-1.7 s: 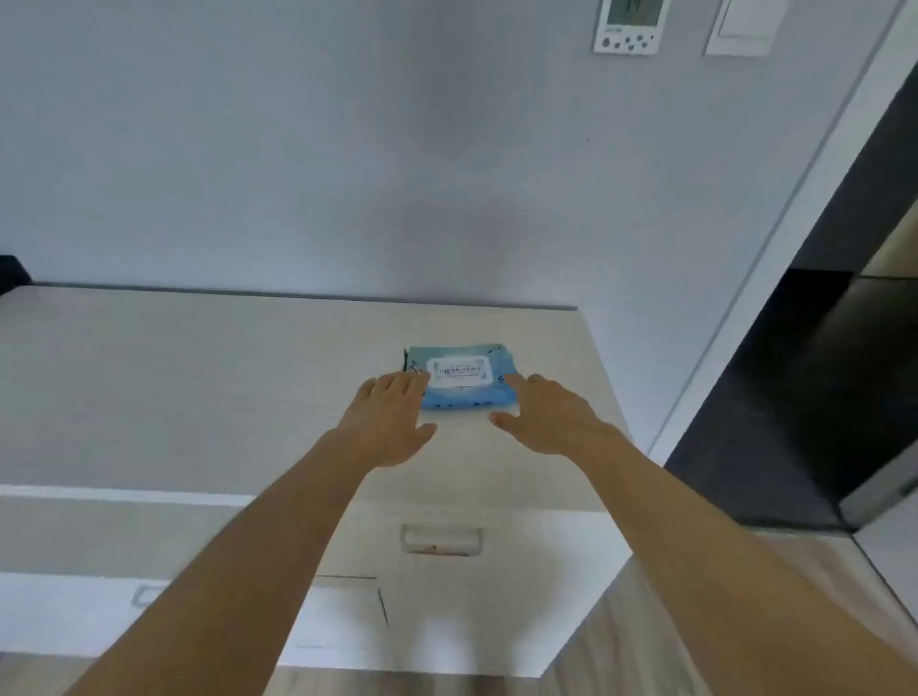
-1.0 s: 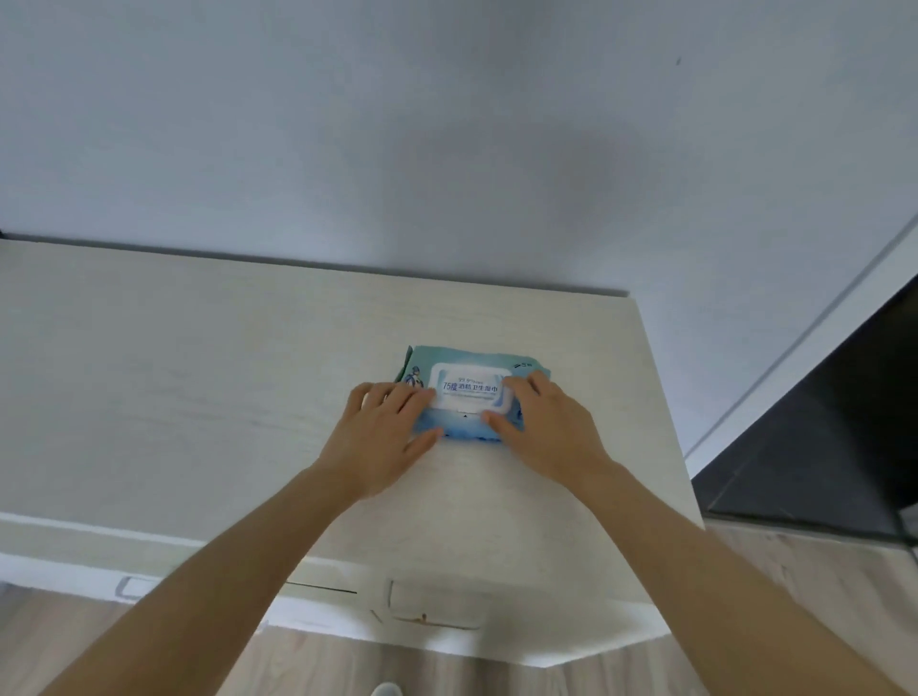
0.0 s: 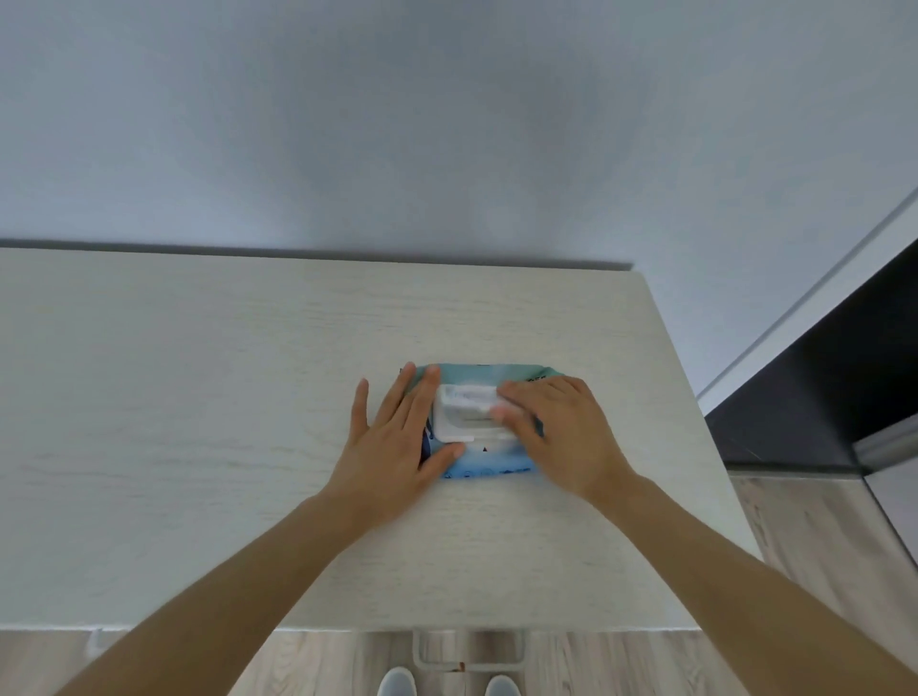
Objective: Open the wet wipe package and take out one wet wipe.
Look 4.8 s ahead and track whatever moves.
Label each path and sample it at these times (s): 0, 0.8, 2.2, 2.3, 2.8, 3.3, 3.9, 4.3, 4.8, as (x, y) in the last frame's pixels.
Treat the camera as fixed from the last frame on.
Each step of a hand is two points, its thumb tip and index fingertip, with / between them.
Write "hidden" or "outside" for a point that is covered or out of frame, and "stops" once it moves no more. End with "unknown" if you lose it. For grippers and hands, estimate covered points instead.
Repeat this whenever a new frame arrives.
left hand: (457, 439)/(432, 362) (475, 435)/(457, 359) (469, 431)/(460, 372) stops
right hand: (492, 407)/(500, 396) (516, 426)/(519, 406) (481, 418)/(481, 406) (474, 415)/(476, 409) (502, 391)/(494, 402) (497, 386)/(490, 387) (506, 382)/(496, 374) (501, 376)/(493, 374) (518, 375)/(517, 376)

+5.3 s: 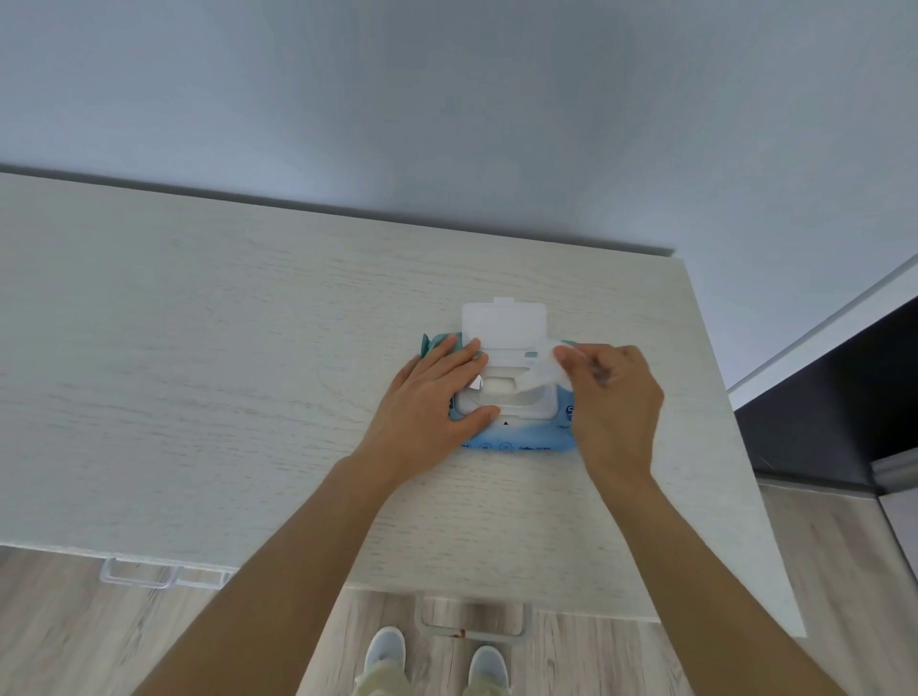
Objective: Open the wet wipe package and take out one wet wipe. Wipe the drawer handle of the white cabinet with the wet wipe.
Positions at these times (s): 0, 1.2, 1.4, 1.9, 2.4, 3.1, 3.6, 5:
white wet wipe: (545, 369) (581, 371) (575, 368) (578, 369) (608, 379) (529, 496) (503, 515) (580, 653)
left hand: (495, 406)/(483, 341) (526, 425)/(490, 328) (533, 440)/(525, 359) (527, 362)/(514, 290) (510, 432)/(500, 411) (508, 517)/(495, 492) (478, 519)/(466, 490) (411, 648)/(398, 572)
right hand: (562, 345)/(560, 345) (589, 368)/(579, 349) (573, 368)/(573, 357) (575, 368)/(577, 369) (594, 375)/(607, 372) (534, 490)/(551, 441) (505, 499)/(531, 472) (555, 635)/(572, 643)

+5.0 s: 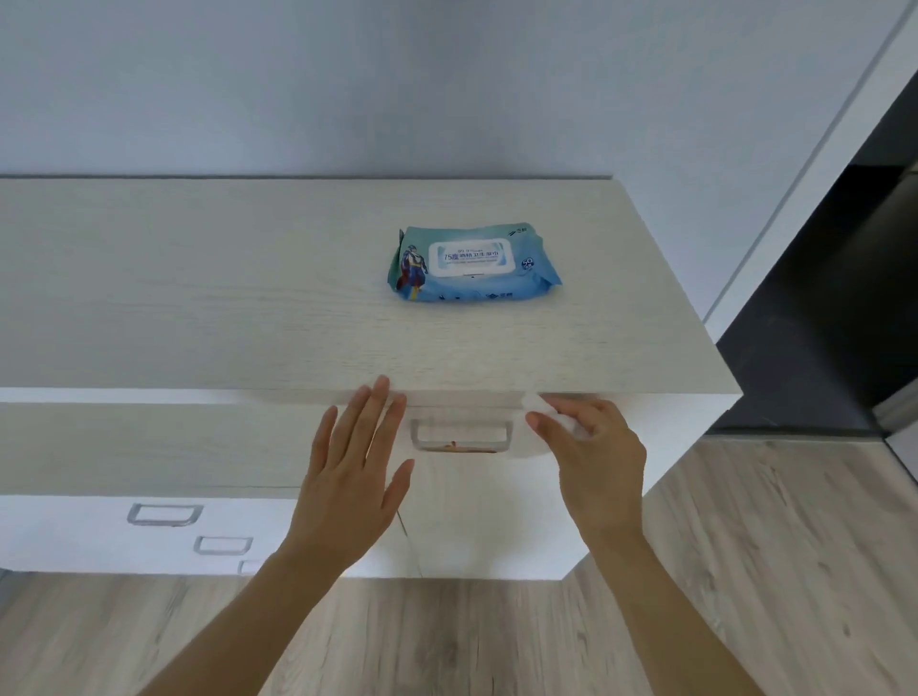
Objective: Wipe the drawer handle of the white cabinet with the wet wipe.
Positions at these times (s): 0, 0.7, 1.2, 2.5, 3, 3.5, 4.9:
white wet wipe: (548, 413) (506, 472) (505, 457) (505, 465) (500, 455) stops
left hand: (410, 453)/(392, 390) (427, 434)/(398, 393) stops
right hand: (529, 412)/(538, 397) (508, 464)/(506, 448) (515, 456)/(514, 440) (510, 464)/(520, 450) (501, 447)/(514, 439) (500, 450)/(510, 441) (500, 452)/(506, 444)

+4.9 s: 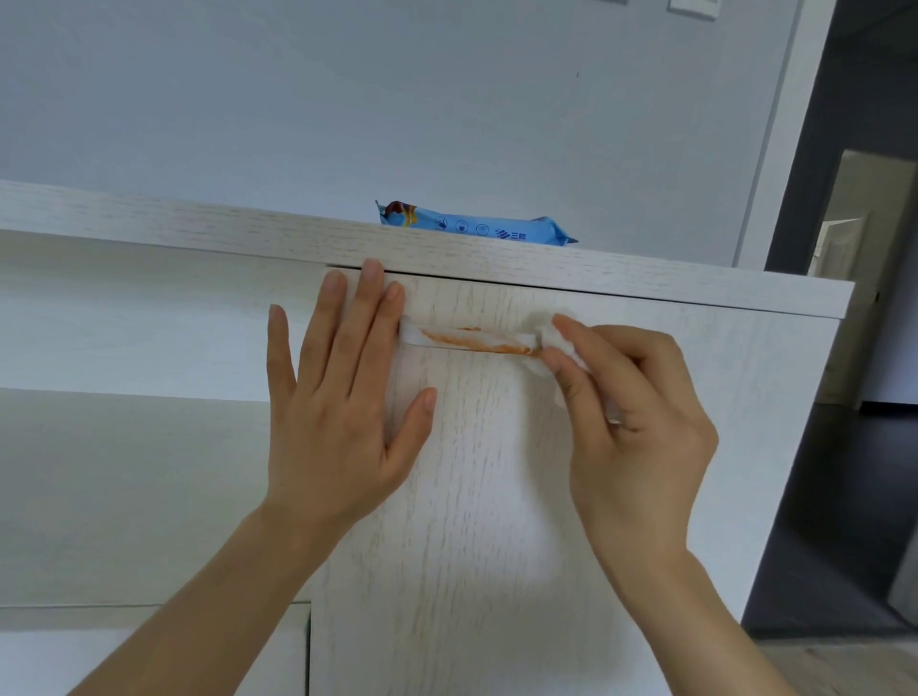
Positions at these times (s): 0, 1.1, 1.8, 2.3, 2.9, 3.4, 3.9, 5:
white wet wipe: (562, 349) (551, 339) (500, 336) (525, 344) (497, 336) (496, 333) (487, 336) (461, 334)
right hand: (558, 344)/(575, 299) (547, 338)/(553, 300) (507, 339)/(510, 302) (522, 340)/(525, 299) (503, 347)/(497, 304) (488, 333)/(494, 298) (487, 325)/(486, 293) (477, 330)/(477, 293)

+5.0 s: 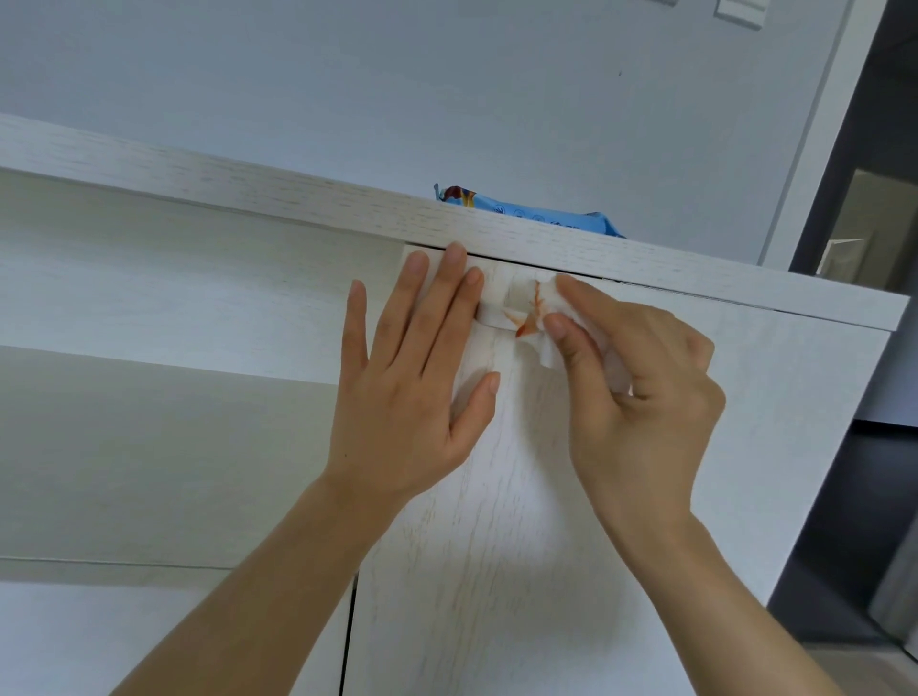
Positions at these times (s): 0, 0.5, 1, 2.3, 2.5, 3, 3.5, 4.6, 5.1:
white wet wipe: (548, 319) (552, 317) (566, 317) (519, 309) (523, 307) (504, 307) (655, 336) (582, 357) (412, 443)
left hand: (483, 354)/(459, 264) (485, 353)/(461, 266) (483, 352)/(459, 264) (472, 346)/(438, 260) (472, 346)/(438, 260) (470, 341)/(441, 261) (465, 346)/(434, 258) (431, 399)/(416, 316) (303, 447)/(313, 359)
right hand: (562, 316)/(571, 279) (552, 322)/(547, 291) (566, 314)/(569, 279) (497, 305)/(497, 281) (499, 303)/(497, 287) (470, 295)/(478, 281) (637, 315)/(646, 298) (564, 333)/(571, 312) (381, 426)/(390, 405)

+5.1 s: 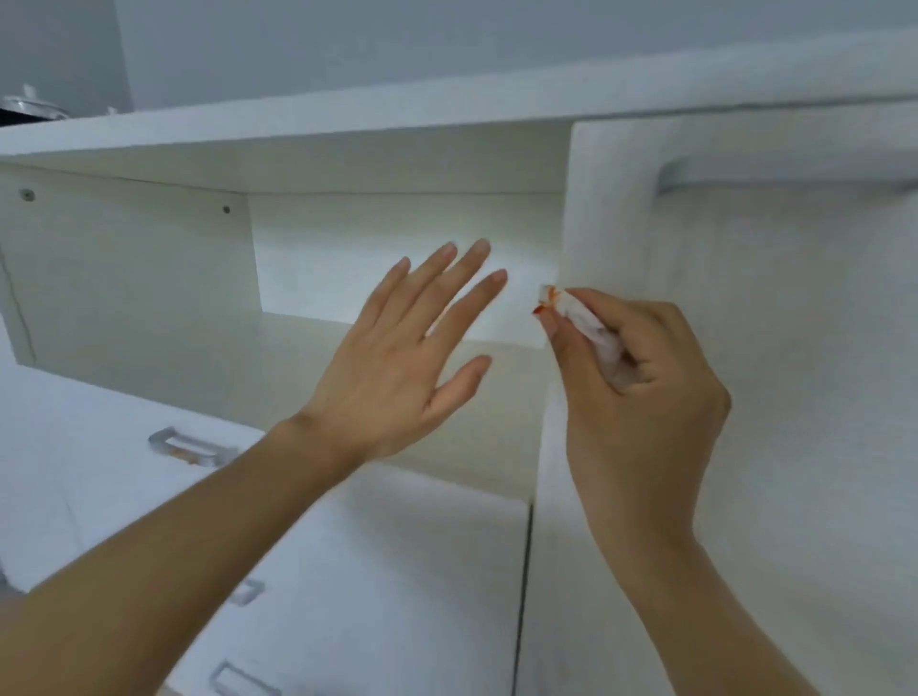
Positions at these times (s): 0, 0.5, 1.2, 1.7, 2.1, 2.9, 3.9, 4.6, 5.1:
white wet wipe: (587, 326) (261, 473) (230, 463) (225, 461) (202, 481) (195, 478) (195, 480) (189, 476) (168, 472)
left hand: (483, 345)/(492, 265) (173, 437)/(192, 384) (165, 421)/(173, 378) (177, 433)/(158, 386) (180, 453)/(156, 408) (185, 455)/(156, 408) stops
right hand: (553, 306)/(562, 286) (254, 451)/(246, 448) (227, 445)/(229, 436) (222, 451)/(218, 440) (209, 456)/(210, 444) (194, 468)/(204, 447) (201, 457)/(191, 449) (193, 455)/(188, 452) (171, 452)/(173, 441)

